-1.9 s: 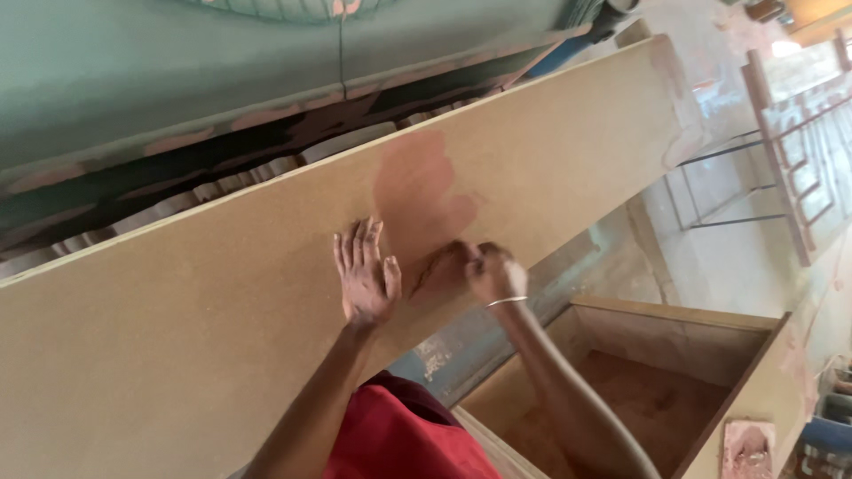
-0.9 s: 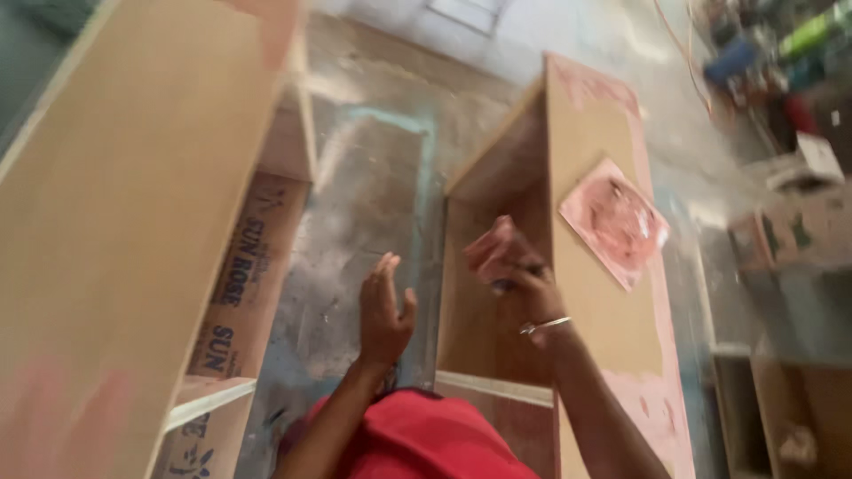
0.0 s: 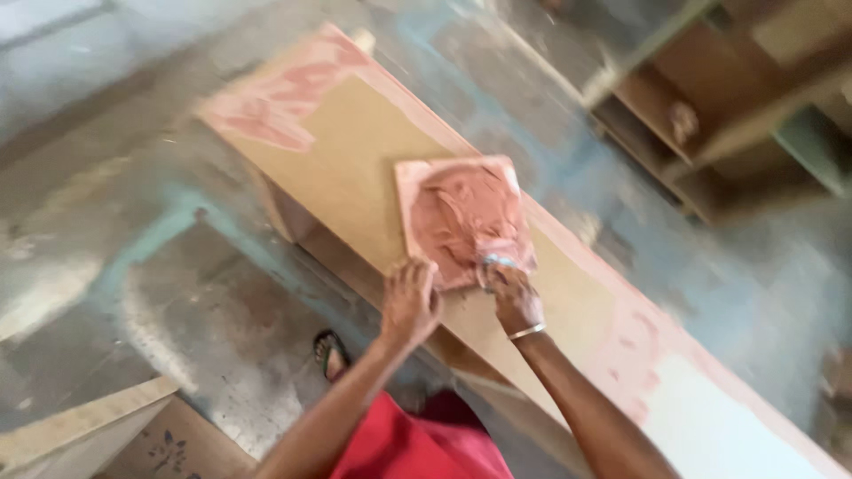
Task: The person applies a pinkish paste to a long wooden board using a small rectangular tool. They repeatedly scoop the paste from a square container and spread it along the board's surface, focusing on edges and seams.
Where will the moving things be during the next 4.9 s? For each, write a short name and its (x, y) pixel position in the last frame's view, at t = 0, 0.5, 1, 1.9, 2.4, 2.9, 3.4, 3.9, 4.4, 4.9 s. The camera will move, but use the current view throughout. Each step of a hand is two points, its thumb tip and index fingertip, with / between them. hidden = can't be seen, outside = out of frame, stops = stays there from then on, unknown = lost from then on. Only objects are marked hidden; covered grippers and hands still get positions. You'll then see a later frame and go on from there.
small rectangular putty scraper: (498, 262) (480, 243) (427, 219) (407, 196) (412, 175) (399, 207) (426, 250) outside outside outside
left hand: (434, 291)/(430, 264) (406, 213)/(409, 184) (389, 162)/(406, 147) (381, 162)/(404, 139) (378, 163)/(400, 140) (383, 165)/(406, 144) (411, 167)/(434, 147) outside outside outside
right hand: (494, 291)/(483, 271) (468, 266)/(477, 268) (403, 223)/(404, 207) (406, 209)/(412, 202) (404, 187)/(407, 181) (390, 211)/(403, 208) (423, 267)/(432, 259) outside outside outside

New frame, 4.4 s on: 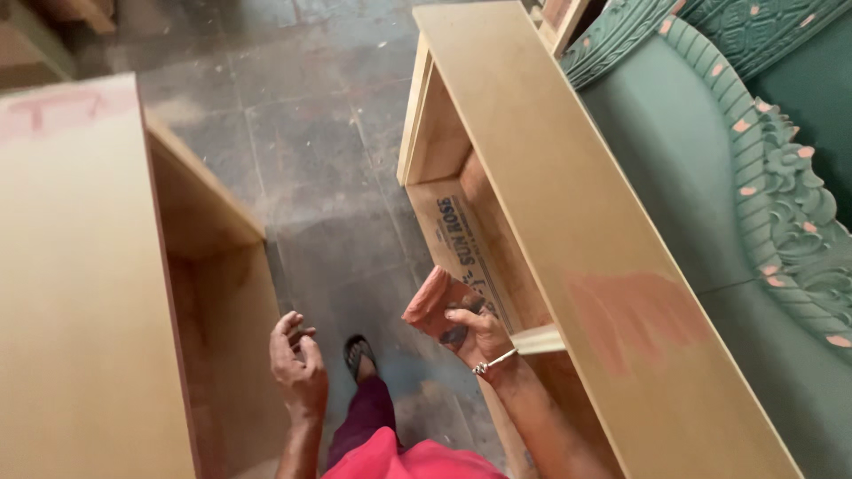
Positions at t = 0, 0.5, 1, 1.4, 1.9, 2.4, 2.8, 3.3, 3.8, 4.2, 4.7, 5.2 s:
small rectangular putty scraper: (441, 305) (455, 100) (495, 20) outside (503, 4) outside outside (526, 24) outside outside outside (474, 1)
left hand: (302, 343)/(294, 317) (376, 105)/(380, 96) outside outside (450, 4)/(453, 10) outside outside/(483, 10) outside/(503, 6) outside/(496, 15) outside/(497, 9) outside/(480, 18) outside/(453, 22)
right hand: (454, 319)/(441, 291) (462, 107)/(474, 103) (495, 23)/(498, 18) outside (506, 5)/(510, 1) outside (504, 5)/outside (525, 21)/(527, 28) outside outside outside (472, 4)/outside

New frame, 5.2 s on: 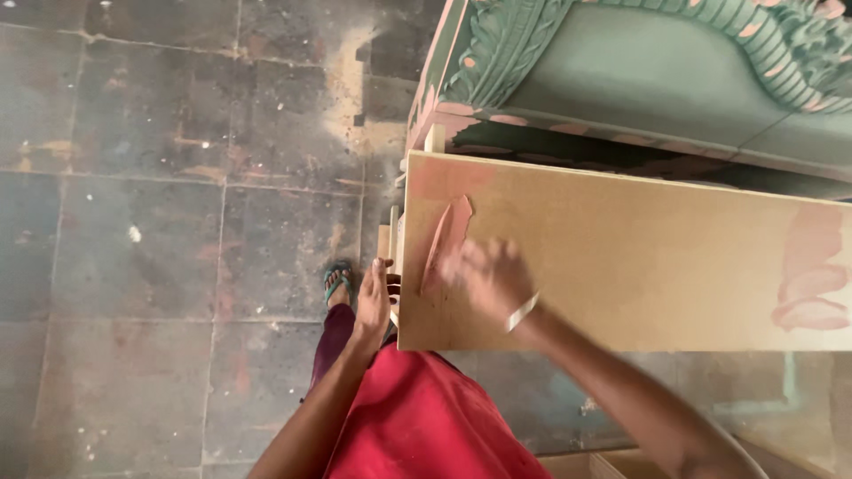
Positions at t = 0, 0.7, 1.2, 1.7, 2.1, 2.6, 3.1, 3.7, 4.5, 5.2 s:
small rectangular putty scraper: (457, 266) (452, 284) (470, 264) (448, 328) (492, 163) (464, 180) (463, 167) (485, 156) (433, 161) (468, 177)
left hand: (375, 262)/(393, 263) (370, 282)/(394, 281) (376, 288)/(395, 290) (361, 281)/(385, 280) (430, 277)/(414, 262) (524, 243)/(501, 228) (539, 215)/(508, 204) (536, 210)/(502, 201) (534, 211)/(500, 200) (534, 214)/(507, 209)
right hand: (467, 275)/(451, 267) (471, 287)/(451, 275) (484, 274)/(472, 253) (468, 338)/(442, 331) (501, 170)/(495, 170) (489, 173)/(464, 170) (479, 155)/(461, 156) (498, 141)/(474, 154) (447, 150)/(429, 158) (480, 171)/(455, 168)

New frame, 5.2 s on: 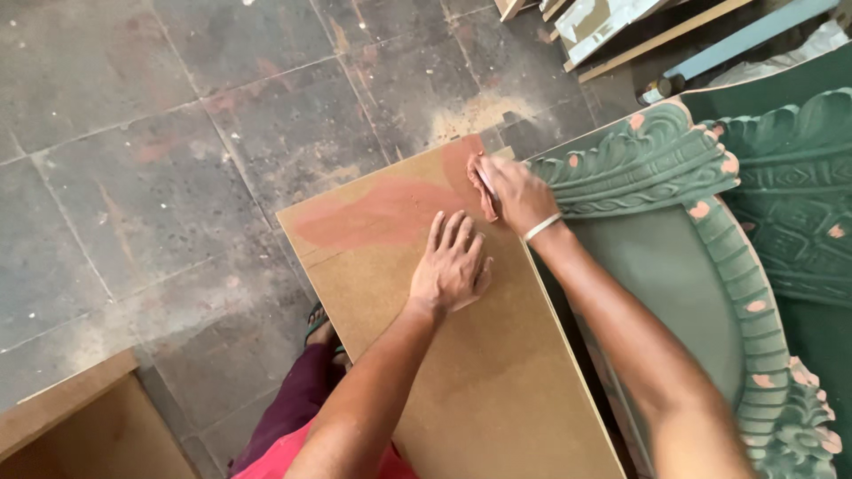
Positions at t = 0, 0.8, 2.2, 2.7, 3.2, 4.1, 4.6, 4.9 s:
small rectangular putty scraper: (483, 177) (537, 289) (571, 300) (572, 290) (566, 343) (538, 306) (575, 293) (556, 310)
left hand: (488, 263)/(475, 236) (474, 255)/(468, 229) (495, 321)/(491, 287) (503, 333)/(493, 289) stops
right hand: (495, 185)/(484, 159) (553, 291)/(527, 287) (587, 314)/(574, 294) (586, 301)/(565, 286) (580, 345)/(557, 344) (548, 310)/(531, 305) (584, 307)/(577, 285) (579, 331)/(560, 311)

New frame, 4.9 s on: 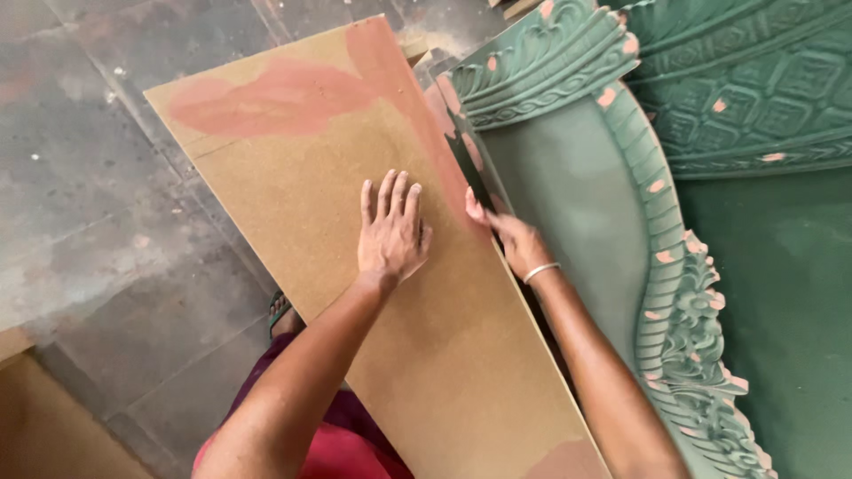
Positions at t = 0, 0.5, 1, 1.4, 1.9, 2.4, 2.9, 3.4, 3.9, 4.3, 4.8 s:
small rectangular putty scraper: (478, 209) (483, 231) (523, 255) (528, 265) (537, 320) (508, 261) (527, 326) (558, 340) (553, 358) (602, 451) (564, 369)
left hand: (423, 227)/(410, 186) (424, 224)/(412, 184) (465, 315)/(450, 279) (484, 335)/(483, 293) (484, 325)/(479, 290) (481, 328)/(477, 291) (481, 324)/(475, 290) (526, 400)/(518, 370) stops
right hand: (501, 226)/(482, 210) (489, 233)/(478, 232) (524, 266)/(517, 250) (543, 276)/(522, 260) (552, 323)/(527, 319) (520, 267)/(522, 261) (541, 326)/(521, 324) (567, 349)/(559, 338) (560, 371)/(550, 356) (612, 455)/(595, 445) (577, 388)/(565, 379)

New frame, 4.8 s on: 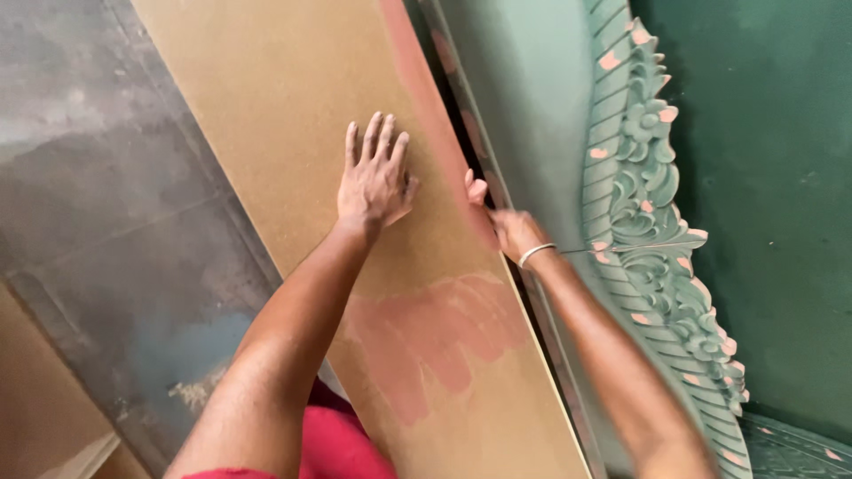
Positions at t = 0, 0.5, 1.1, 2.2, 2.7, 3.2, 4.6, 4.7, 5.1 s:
small rectangular putty scraper: (483, 202) (487, 224) (468, 171) (473, 319) outside outside outside outside outside
left hand: (410, 182)/(399, 137) (412, 176)/(402, 130) (412, 178)/(400, 135) (302, 377)/(275, 351) outside outside outside outside outside
right hand: (496, 223)/(485, 216) (500, 228)/(473, 219) (481, 183)/(462, 167) (481, 332)/(468, 291) outside outside outside outside outside

